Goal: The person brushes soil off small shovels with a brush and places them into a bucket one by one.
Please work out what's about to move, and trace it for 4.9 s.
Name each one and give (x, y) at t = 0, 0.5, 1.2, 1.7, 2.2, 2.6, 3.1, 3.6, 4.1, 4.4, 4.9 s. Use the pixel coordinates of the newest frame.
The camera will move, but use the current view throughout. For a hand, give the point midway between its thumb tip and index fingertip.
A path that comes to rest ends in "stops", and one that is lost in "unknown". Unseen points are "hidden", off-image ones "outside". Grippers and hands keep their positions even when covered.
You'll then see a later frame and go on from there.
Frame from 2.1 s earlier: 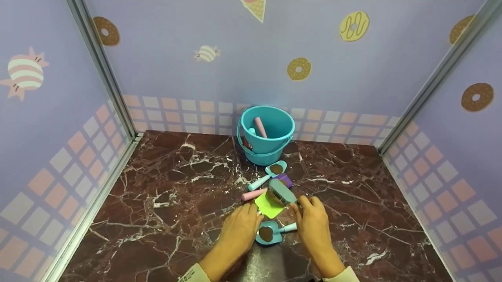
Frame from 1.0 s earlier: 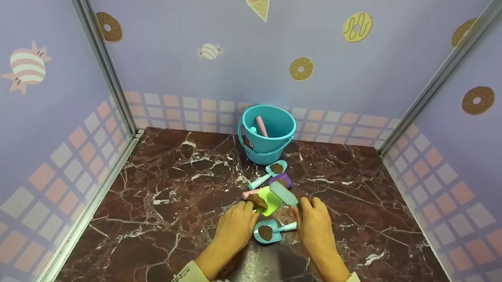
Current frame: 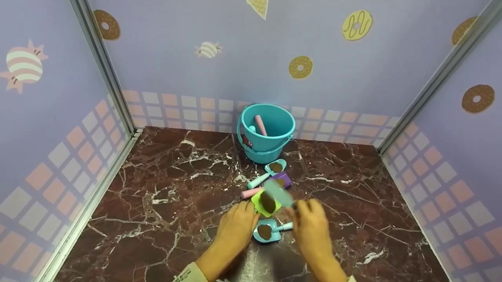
teal cleaning brush: (283, 197) (284, 202) (273, 207) (278, 201) (292, 191) (279, 203) (278, 205) (301, 199) (301, 206) (307, 205) (313, 204)
green shovel with yellow handle: (263, 204) (263, 206) (270, 197) (263, 204) (263, 202) (263, 203) (268, 198) (259, 161) (266, 126) (268, 128) (284, 133)
left hand: (253, 210) (253, 210) (252, 207) (250, 206) (248, 207) (250, 205) (252, 204) (247, 166) (252, 128) (256, 121) (263, 129)
right hand: (287, 206) (289, 207) (281, 210) (284, 206) (293, 200) (284, 208) (286, 209) (305, 205) (304, 212) (310, 211) (316, 210)

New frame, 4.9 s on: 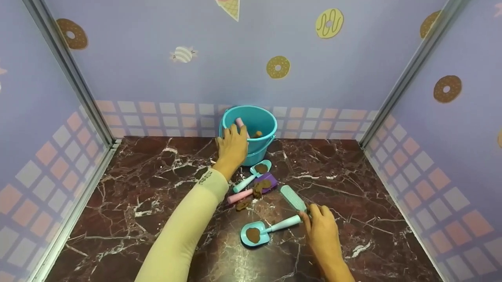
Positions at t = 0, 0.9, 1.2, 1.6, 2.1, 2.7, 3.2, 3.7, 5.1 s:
teal cleaning brush: (298, 203) (306, 204) (302, 204) (299, 207) (296, 207) (270, 209) (262, 205) stops
light blue shovel: (264, 231) (261, 229) (257, 226) (263, 229) (259, 233) (248, 206) stops
left hand: (245, 131) (285, 216) (274, 225) (253, 234) (236, 233) (226, 207) (226, 203) (226, 205) (230, 208)
right hand: (302, 209) (309, 211) (306, 211) (303, 212) (299, 213) (275, 213) (266, 210) stops

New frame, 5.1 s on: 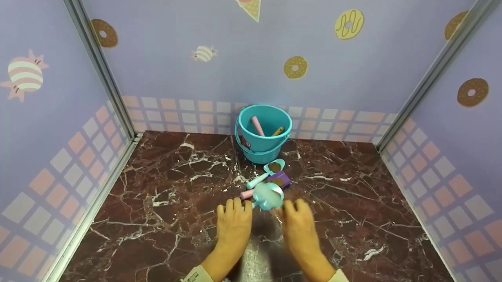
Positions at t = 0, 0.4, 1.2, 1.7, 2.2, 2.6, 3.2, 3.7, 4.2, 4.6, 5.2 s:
teal cleaning brush: (275, 200) (282, 198) (291, 192) (291, 195) (290, 198) (273, 208) (288, 194) (279, 204) (268, 216) (283, 199) (299, 193)
light blue shovel: (261, 200) (261, 204) (262, 201) (261, 204) (253, 201) (251, 206) (257, 213) (260, 215) (260, 215) (258, 218) (262, 215)
left hand: (243, 202) (243, 204) (241, 204) (241, 205) (239, 207) (244, 211) (249, 225) (251, 227) (253, 221) (251, 227) (253, 224)
right hand: (279, 206) (288, 204) (291, 200) (294, 202) (294, 204) (279, 212) (290, 201) (283, 209) (275, 218) (286, 206) (303, 201)

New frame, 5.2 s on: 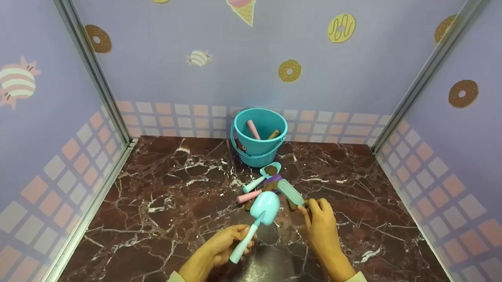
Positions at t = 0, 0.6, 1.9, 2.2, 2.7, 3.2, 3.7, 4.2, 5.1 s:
teal cleaning brush: (295, 197) (298, 205) (299, 210) (299, 210) (301, 213) (299, 213) (274, 211) (302, 200) (291, 204)
light blue shovel: (259, 219) (253, 142) (241, 124) stops
purple shovel with pink handle: (262, 191) (262, 191) (262, 191) (262, 191) (270, 185) (268, 184) (271, 191) (265, 205) (261, 208)
left hand: (250, 228) (240, 150) (244, 136) (253, 179) (256, 189) (253, 188) (251, 200) (249, 214) (248, 213)
right hand: (299, 204) (302, 210) (303, 216) (303, 217) (304, 219) (301, 218) (279, 214) (302, 207) (295, 211)

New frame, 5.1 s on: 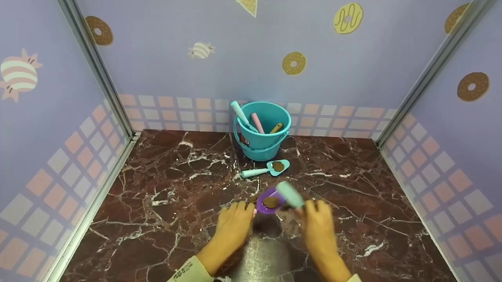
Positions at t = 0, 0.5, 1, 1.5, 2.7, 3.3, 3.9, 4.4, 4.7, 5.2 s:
teal cleaning brush: (294, 199) (282, 208) (279, 208) (298, 199) (283, 208) (276, 215) (279, 213) (278, 211) (298, 200) (283, 205)
purple shovel with pink handle: (264, 204) (264, 204) (265, 206) (264, 207) (264, 209) (270, 206) (268, 207) (266, 208) (264, 212) (258, 221)
left hand: (250, 207) (249, 206) (252, 208) (250, 209) (251, 210) (252, 210) (250, 212) (249, 212) (247, 215) (253, 223)
right hand: (298, 206) (287, 212) (286, 211) (298, 205) (287, 212) (283, 218) (284, 217) (286, 214) (301, 206) (288, 212)

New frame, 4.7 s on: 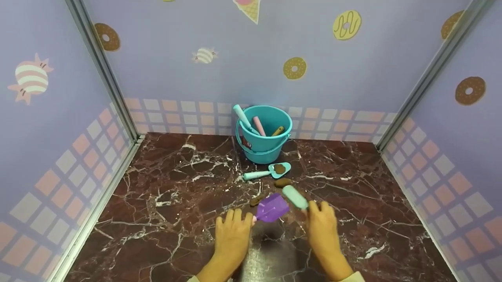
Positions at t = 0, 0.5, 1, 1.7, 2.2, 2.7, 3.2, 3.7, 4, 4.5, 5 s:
teal cleaning brush: (299, 201) (284, 206) (295, 200) (296, 199) (283, 208) (273, 217) (300, 196) (304, 195) (304, 196) (302, 201) (300, 203)
purple shovel with pink handle: (265, 212) (260, 221) (265, 223) (263, 222) (262, 220) (260, 218) (264, 222) (259, 208) (253, 163) (251, 125) (265, 131)
left hand: (249, 215) (255, 223) (259, 228) (256, 226) (256, 225) (254, 222) (257, 227) (252, 211) (244, 169) (240, 132) (253, 124)
right hand: (301, 207) (289, 212) (298, 206) (297, 207) (288, 214) (282, 219) (305, 202) (309, 202) (309, 204) (306, 207) (305, 210)

